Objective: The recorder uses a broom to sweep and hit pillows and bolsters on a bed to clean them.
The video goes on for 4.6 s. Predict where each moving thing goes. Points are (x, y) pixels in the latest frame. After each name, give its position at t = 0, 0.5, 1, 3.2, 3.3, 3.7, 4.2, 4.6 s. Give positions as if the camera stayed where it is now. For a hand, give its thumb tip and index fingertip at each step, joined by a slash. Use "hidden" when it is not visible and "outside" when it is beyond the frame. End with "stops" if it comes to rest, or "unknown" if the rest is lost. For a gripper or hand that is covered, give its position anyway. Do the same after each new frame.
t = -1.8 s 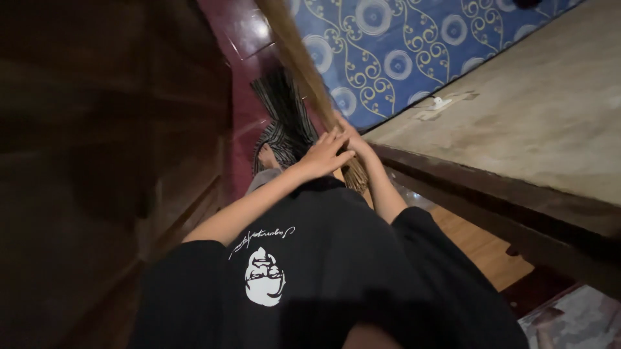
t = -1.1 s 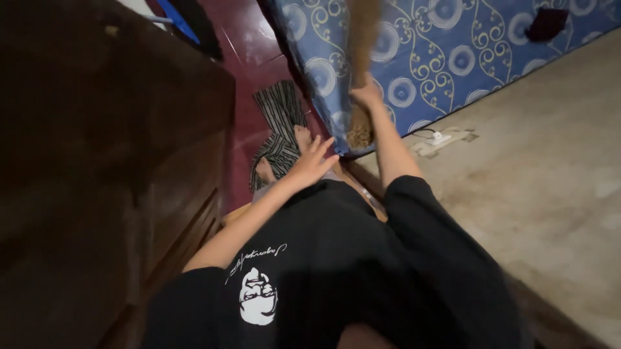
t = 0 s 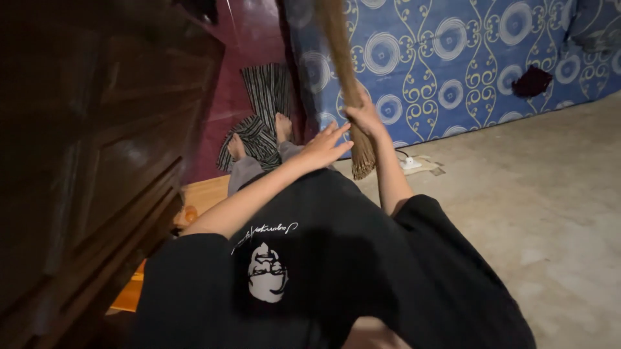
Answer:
brown stick broom: (342, 60) (315, 65) (408, 58) (422, 21) (426, 10) outside outside outside
left hand: (351, 144)/(348, 122) (362, 148)/(360, 126) (341, 139)/(342, 116) unknown
right hand: (342, 111)/(353, 81) (343, 123)/(342, 104) (375, 115)/(390, 100) (420, 18)/(428, 17) (422, 15)/(434, 9) (414, 9)/(430, 4) (412, 20)/(428, 15) (440, 7)/(454, 7)

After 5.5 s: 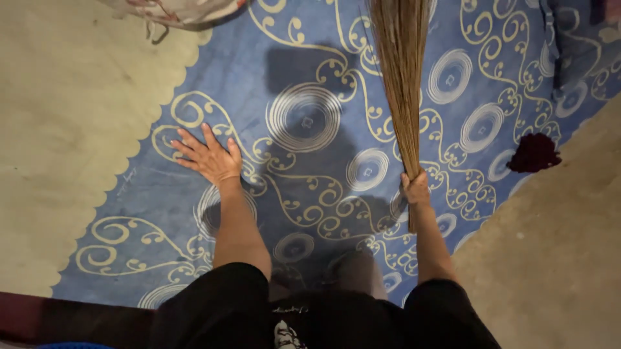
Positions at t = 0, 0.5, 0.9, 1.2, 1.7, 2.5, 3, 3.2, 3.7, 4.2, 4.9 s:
brown stick broom: (404, 97) (415, 38) (413, 61) (399, 84) (403, 84) (421, 130) (506, 175) (483, 183) (555, 250) (461, 78) (505, 130)
cream floral bolster: (184, 10) (184, 10) (184, 10) (184, 10) outside (322, 236) outside (348, 292) (386, 260) (404, 308) (394, 270)
left hand: (232, 138)/(203, 121) (242, 144)/(217, 130) (242, 144)/(217, 130) (239, 137)/(205, 125) outside (312, 261)/(299, 255) outside (328, 308)/(291, 298) (397, 248)/(396, 243) (430, 308)/(436, 305) (392, 260)/(402, 256)
right hand: (402, 172)/(421, 163) (406, 177)/(418, 168) (409, 178)/(415, 163) (408, 176)/(413, 163) (408, 170)/(418, 157) (415, 187)/(426, 169) (478, 212)/(504, 196) (471, 216)/(497, 201) (525, 262)/(568, 254) (468, 106)/(478, 92) (501, 159)/(521, 135)

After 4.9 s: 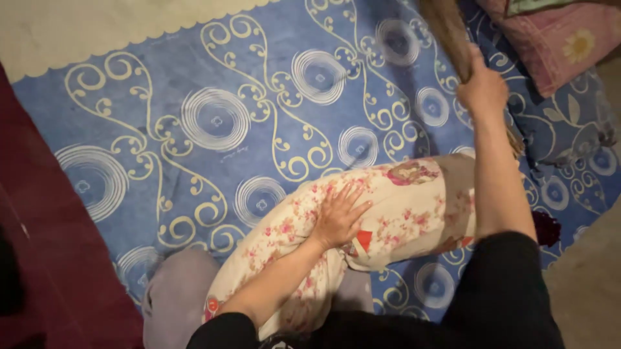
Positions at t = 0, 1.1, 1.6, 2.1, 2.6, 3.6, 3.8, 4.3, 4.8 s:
brown stick broom: (451, 39) (486, 259) (445, 245) (431, 168) (326, 219) (475, 274) (507, 302) (436, 317) (432, 281)
cream floral bolster: (359, 218) (373, 251) (383, 267) (429, 332) (325, 220) (344, 221) (333, 204) (312, 198) (323, 216)
left hand: (358, 221)/(370, 203) (279, 266)/(271, 230) (250, 318)/(238, 308) outside (204, 323)/(192, 337) (319, 263)/(323, 233) (324, 264)/(323, 245) (309, 246)/(310, 231) (318, 263)/(314, 246)
right hand: (459, 86)/(465, 50) (454, 294)/(486, 276) (410, 272)/(420, 258) (414, 180)/(428, 168) (402, 267)/(404, 249) (441, 293)/(448, 286) (478, 302)/(476, 299) (423, 325)/(399, 304) (396, 281)/(383, 275)

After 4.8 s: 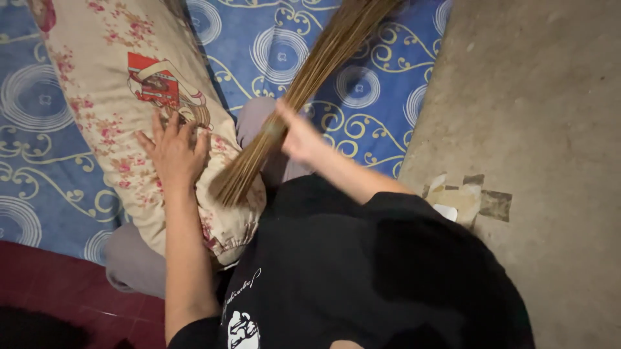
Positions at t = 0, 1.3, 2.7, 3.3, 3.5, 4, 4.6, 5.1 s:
brown stick broom: (312, 73) (204, 23) outside (122, 71) (85, 188) outside outside outside
cream floral bolster: (141, 82) (153, 117) (278, 127) (291, 170) (290, 174) (318, 127) stops
left hand: (206, 133)/(196, 124) (150, 169)/(104, 170) (352, 150)/(339, 156) (319, 150)/(304, 151) (307, 145)/(287, 152) (163, 99)/(161, 98) (166, 114)/(140, 106) (164, 118)/(140, 104)
right hand: (284, 97)/(276, 103) (290, 71)/(273, 40) outside (214, 83)/(183, 66) (192, 127)/(147, 125) outside (133, 110)/(75, 102) (10, 25)/outside

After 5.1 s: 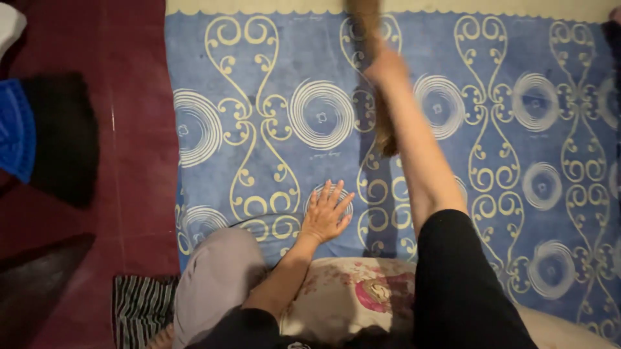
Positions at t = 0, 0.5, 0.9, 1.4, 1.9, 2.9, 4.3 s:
brown stick broom: (369, 29) (310, 86) (541, 149) (332, 103) (573, 100) (571, 271) (410, 259)
left hand: (349, 217)/(353, 193) (350, 218)/(352, 193) (353, 220)/(356, 195) (351, 220)/(354, 197) (354, 218)/(357, 195) (342, 238)/(348, 213) (317, 248)/(314, 240)
right hand: (370, 73)/(379, 27) (378, 172)/(375, 131) (461, 198)/(494, 183) (390, 195)/(393, 155) (547, 132)/(576, 111) (512, 303)/(561, 289) (421, 304)/(436, 284)

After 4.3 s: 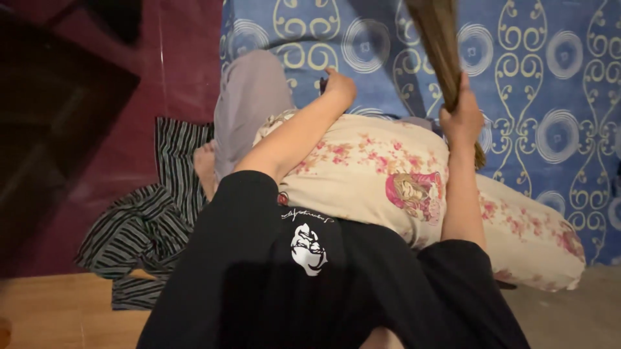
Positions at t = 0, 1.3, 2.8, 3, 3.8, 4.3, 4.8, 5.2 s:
brown stick broom: (441, 53) (506, 40) (472, 22) (470, 24) (458, 26) (494, 8) (471, 15) (478, 13)
left hand: (344, 92)/(342, 89) (332, 84)/(325, 80) (336, 84)/(332, 81) (336, 74)/(334, 71) (291, 30)/(287, 28) (298, 41)/(295, 38) (315, 57)/(313, 56) (306, 66)/(304, 65)
right hand: (444, 107)/(463, 69) (479, 97)/(511, 71) (468, 90)/(488, 63) (466, 91)/(486, 63) (456, 97)/(477, 70) (474, 77)/(500, 49) (455, 89)/(479, 65) (458, 90)/(485, 61)

